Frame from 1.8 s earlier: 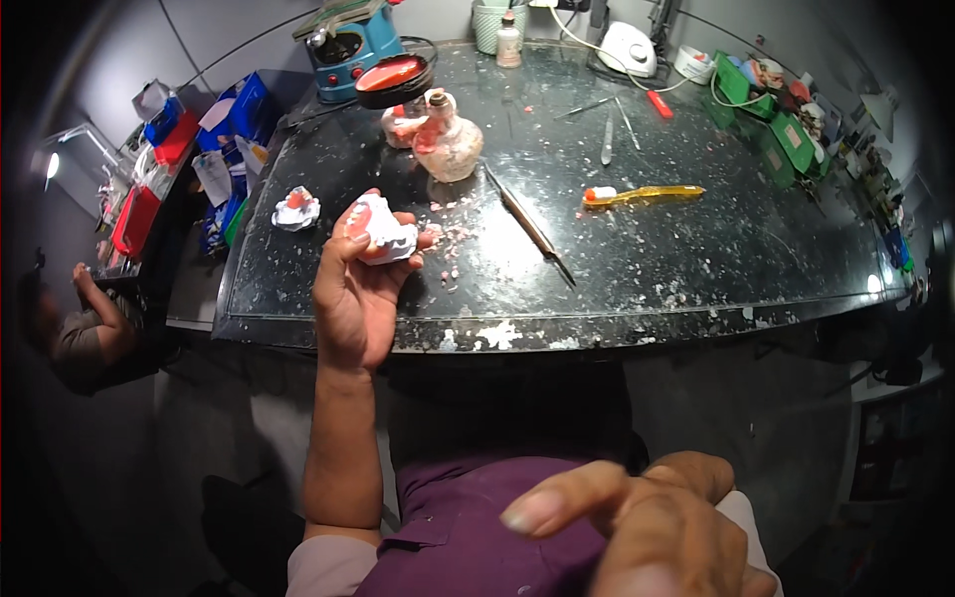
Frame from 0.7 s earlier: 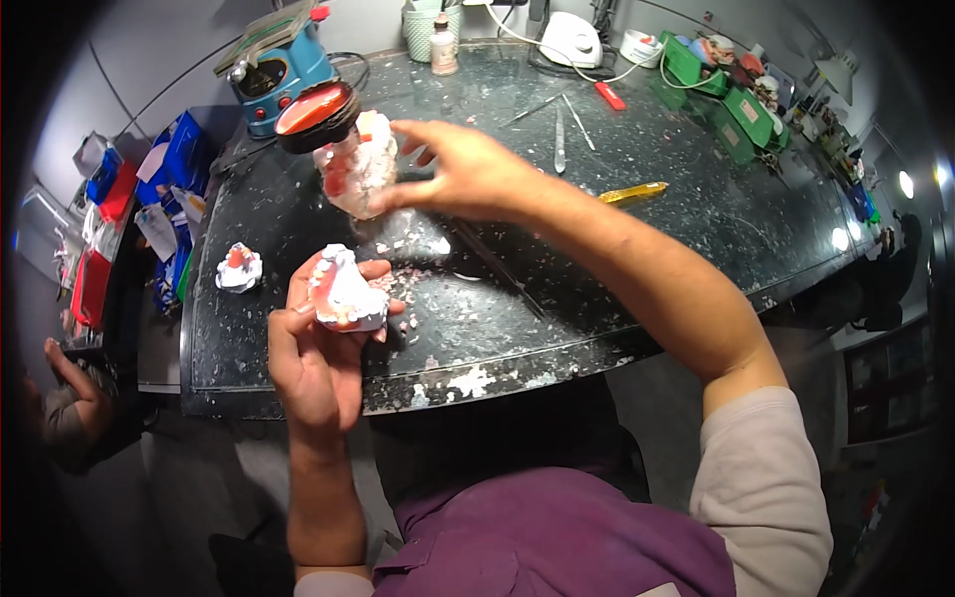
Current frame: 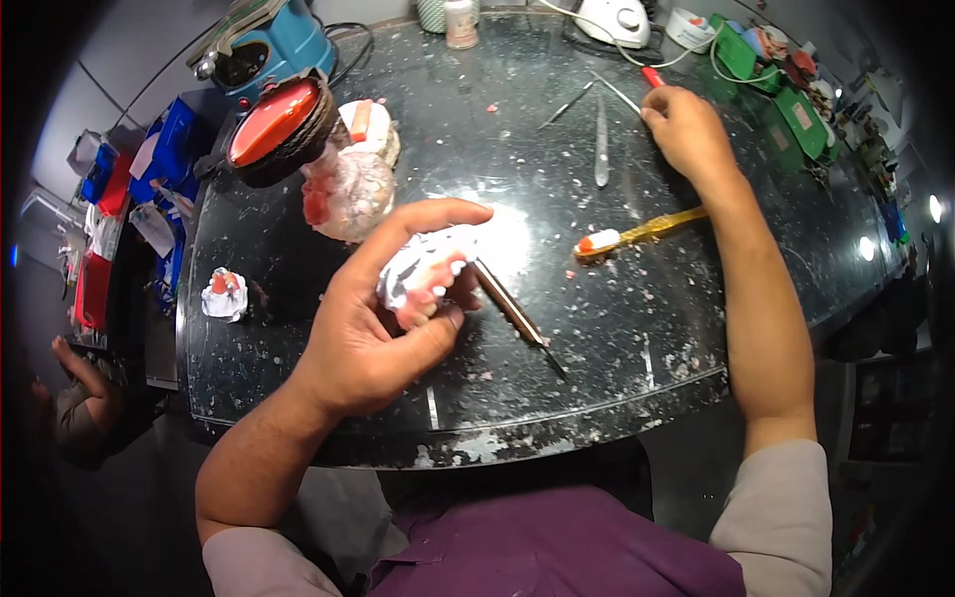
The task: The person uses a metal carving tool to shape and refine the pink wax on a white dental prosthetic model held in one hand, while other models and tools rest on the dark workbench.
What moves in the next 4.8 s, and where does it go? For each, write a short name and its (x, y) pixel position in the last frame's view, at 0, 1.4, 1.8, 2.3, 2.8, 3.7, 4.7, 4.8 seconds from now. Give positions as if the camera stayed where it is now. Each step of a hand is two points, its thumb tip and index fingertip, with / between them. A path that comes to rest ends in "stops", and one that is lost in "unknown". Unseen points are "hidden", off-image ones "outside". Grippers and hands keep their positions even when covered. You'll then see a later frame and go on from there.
white dental model with pink wax: (425, 275) (440, 279) (429, 297) (438, 311) (445, 318) (445, 327) (443, 335) (444, 336)
double-ended metal carving tool: (622, 97) (596, 194) (579, 264) (562, 281) (583, 280) (579, 284) (576, 290) (575, 292)
left hand: (452, 318)/(473, 211) (345, 251)/(484, 210) (356, 207)/(478, 229) (389, 222)/(485, 239) (404, 227)/(496, 243) (407, 234)/(498, 261) (417, 242)/(500, 271) (417, 243)/(499, 272)
right hand: (645, 108)/(647, 104) (560, 186)/(528, 139) (500, 260)/(489, 226) (481, 281)/(490, 245) (482, 283)/(497, 260) (476, 291)/(477, 268) (469, 314)/(479, 281) (469, 314)/(478, 281)

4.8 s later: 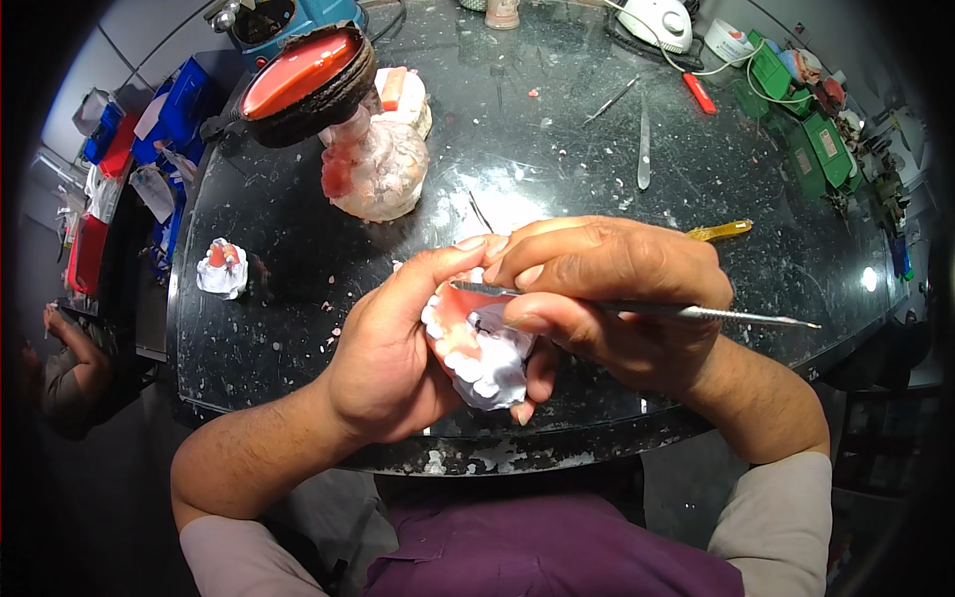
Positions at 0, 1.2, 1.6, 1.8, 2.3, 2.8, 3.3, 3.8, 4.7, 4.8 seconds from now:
white dental model with pink wax: (477, 339) (480, 344) (479, 344) (479, 344) (478, 345) (478, 346) (483, 332) (499, 307) (430, 269) (443, 254)
double-ended metal carving tool: (637, 307) (645, 309) (642, 308) (639, 308) (636, 312) (632, 313) (642, 261) (712, 208) (655, 187) (659, 195)
left hand: (456, 232)/(544, 273) (461, 236)/(545, 281) (460, 237)/(543, 282) (457, 237)/(545, 282) (458, 238)/(547, 282) (457, 238)/(551, 285) (453, 231)/(553, 275) (425, 220)/(553, 224) (332, 157)/(511, 232) (338, 159)/(510, 225)
right hand: (517, 321)/(533, 285) (529, 316)/(540, 289) (527, 317)/(538, 291) (526, 321)/(531, 292) (520, 335)/(530, 297) (516, 342)/(525, 294) (555, 292)/(559, 254) (624, 213)/(605, 195) (563, 212)/(545, 188) (559, 217)/(544, 193)

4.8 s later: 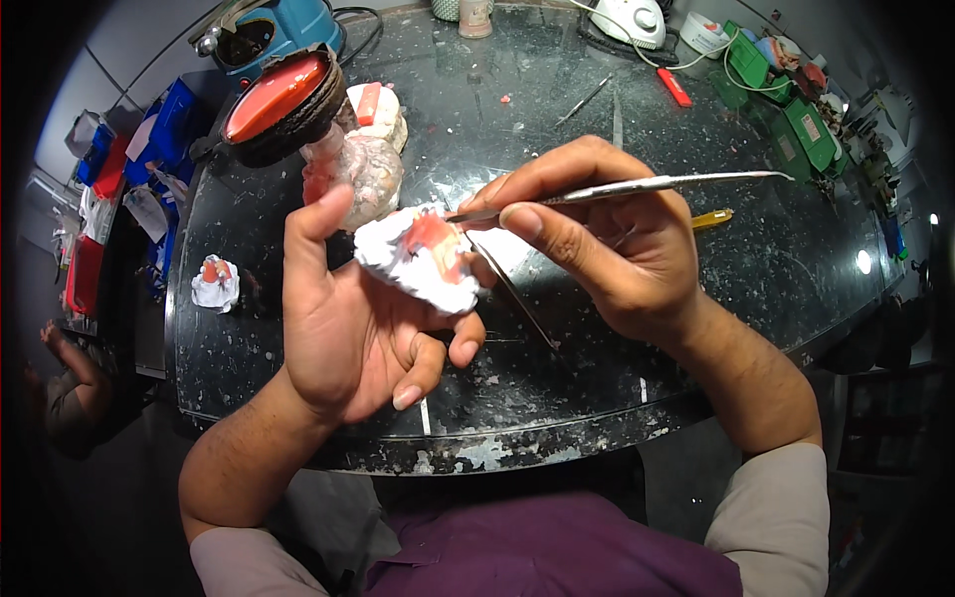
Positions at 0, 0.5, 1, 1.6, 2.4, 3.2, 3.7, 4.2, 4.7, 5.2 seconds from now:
white dental model with pink wax: (418, 258) (408, 259) (410, 265) (459, 270) (473, 298) (467, 312) (456, 293) (455, 309) (456, 314) (454, 320)
double-ended metal carving tool: (621, 188) (631, 188) (638, 217) (635, 233) (612, 213) (639, 201) (642, 211) (623, 278) (630, 291) (630, 293)
left hand: (316, 174)/(480, 228) (321, 172)/(467, 250) (325, 174)/(469, 263) (416, 315)/(493, 209) (492, 392)/(489, 206) (513, 386)/(488, 204) (494, 361)/(463, 181) (488, 370)/(495, 230) (487, 375)/(491, 237) (485, 381)/(494, 246)
right hand: (523, 216)/(507, 194) (522, 227)/(508, 208) (511, 249)/(507, 231) (541, 229)/(522, 197) (546, 217)/(531, 177) (542, 203)/(543, 180) (536, 219)/(529, 185) (504, 278)/(510, 244) (502, 286)/(509, 255) (500, 289)/(507, 260)

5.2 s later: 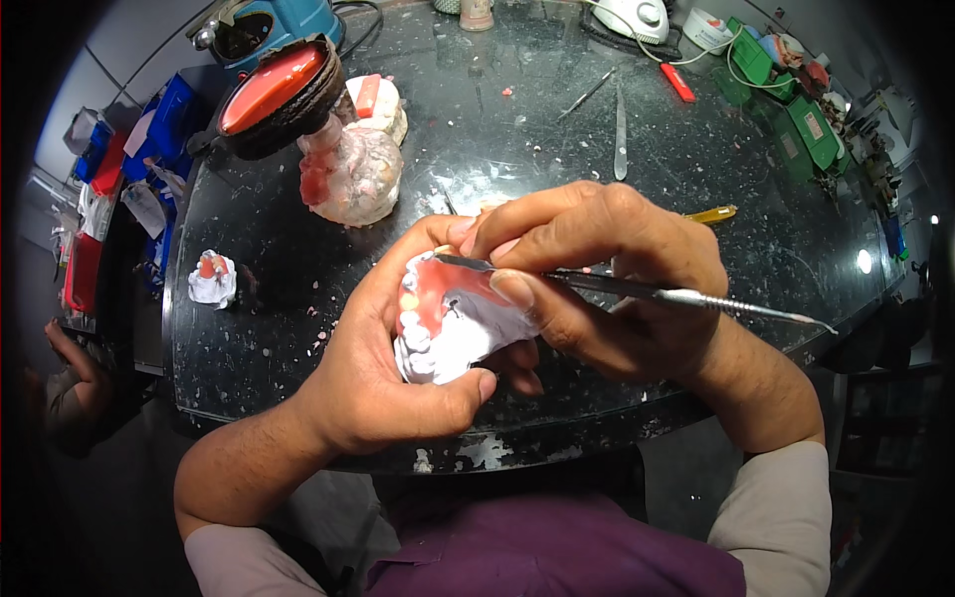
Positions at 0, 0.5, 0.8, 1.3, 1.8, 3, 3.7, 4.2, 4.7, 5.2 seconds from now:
double-ended metal carving tool: (637, 290) (633, 291) (631, 292) (625, 299) (625, 275) (631, 298) (631, 297) (627, 300) (621, 248) (627, 262)
right hand: (503, 284)/(510, 254) (498, 290)/(500, 264) (499, 295)/(496, 269) (501, 303)/(493, 269) (502, 285)/(499, 241) (499, 302)/(488, 271) (502, 306)/(494, 277) (499, 313)/(491, 280) (507, 279)/(492, 243) (506, 291)/(488, 260)

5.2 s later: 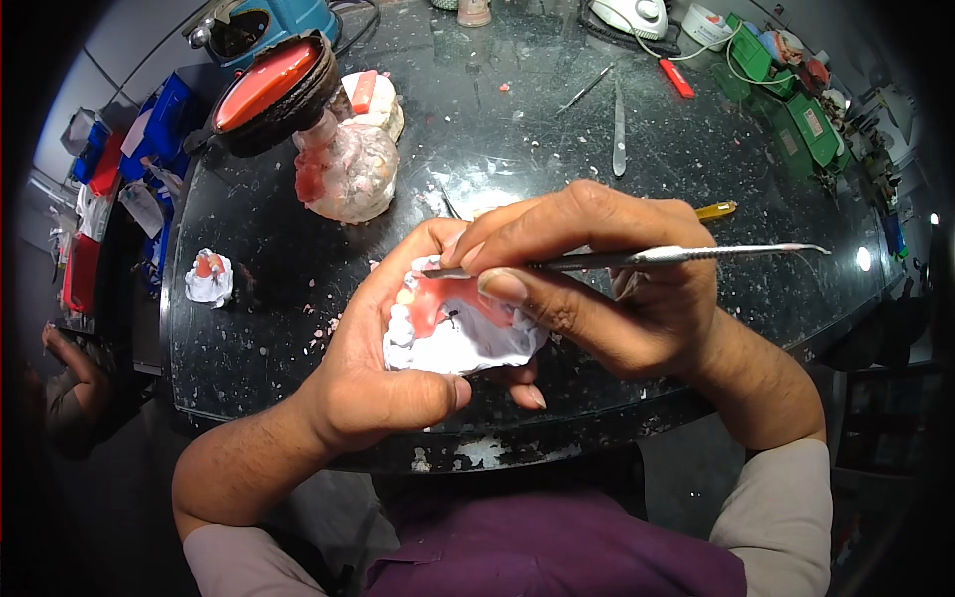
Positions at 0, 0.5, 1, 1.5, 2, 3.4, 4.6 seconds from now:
white dental model with pink wax: (458, 316) (460, 322) (460, 324) (459, 326) (459, 326) (458, 316) (464, 281)
double-ended metal carving tool: (627, 258) (628, 259) (629, 264) (626, 267) (624, 271) (611, 267) (701, 169)
left hand: (469, 391)/(502, 247) (469, 397)/(497, 255) (471, 403)/(498, 252) (473, 401)/(497, 250) (470, 402)/(492, 245) (462, 400)/(508, 238) (468, 378)/(484, 193)
right hand: (504, 287)/(485, 256) (504, 296)/(490, 265) (500, 307)/(487, 275) unknown

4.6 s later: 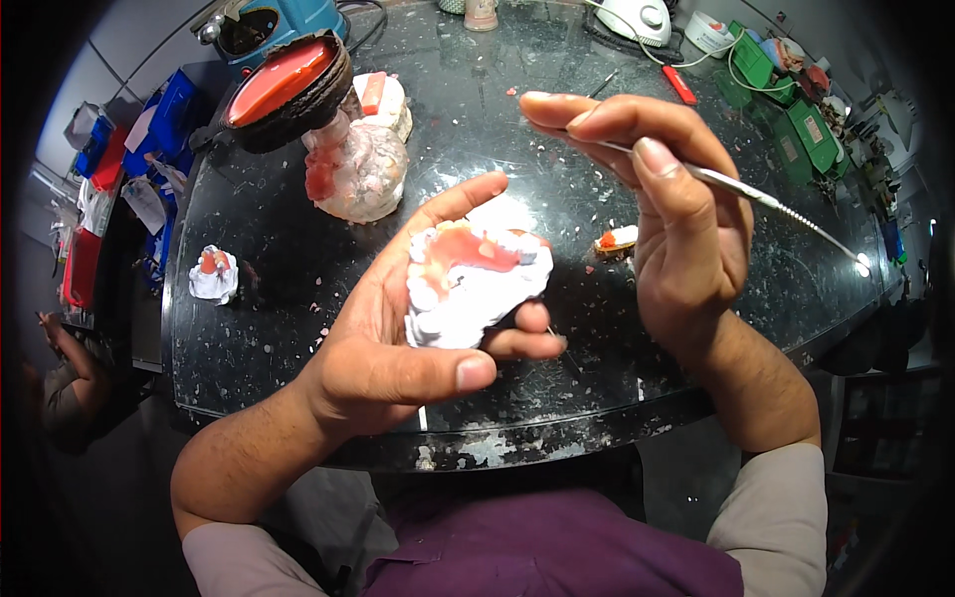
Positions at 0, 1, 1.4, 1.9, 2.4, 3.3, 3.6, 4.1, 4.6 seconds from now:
white dental model with pink wax: (472, 281) (451, 284) (445, 293) (455, 284) (444, 271) stops
double-ended metal carving tool: (701, 175) (642, 224) (634, 267) (573, 143) (552, 155) (591, 222) (599, 216) (612, 225) (608, 243)
left hand: (476, 374)/(490, 195) (541, 395)/(464, 188) (546, 381)/(479, 194) (533, 366)/(478, 167) (548, 347)/(458, 129) (541, 354)/(476, 198) (544, 347)/(474, 189) stops
right hand: (673, 129)/(587, 113) (590, 200)/(543, 163) (558, 267)/(532, 223) (604, 133)/(544, 131) (584, 145)/(548, 152) (539, 231)/(520, 191) (538, 237)/(526, 199) (545, 229)/(548, 204) (529, 251)/(529, 221)

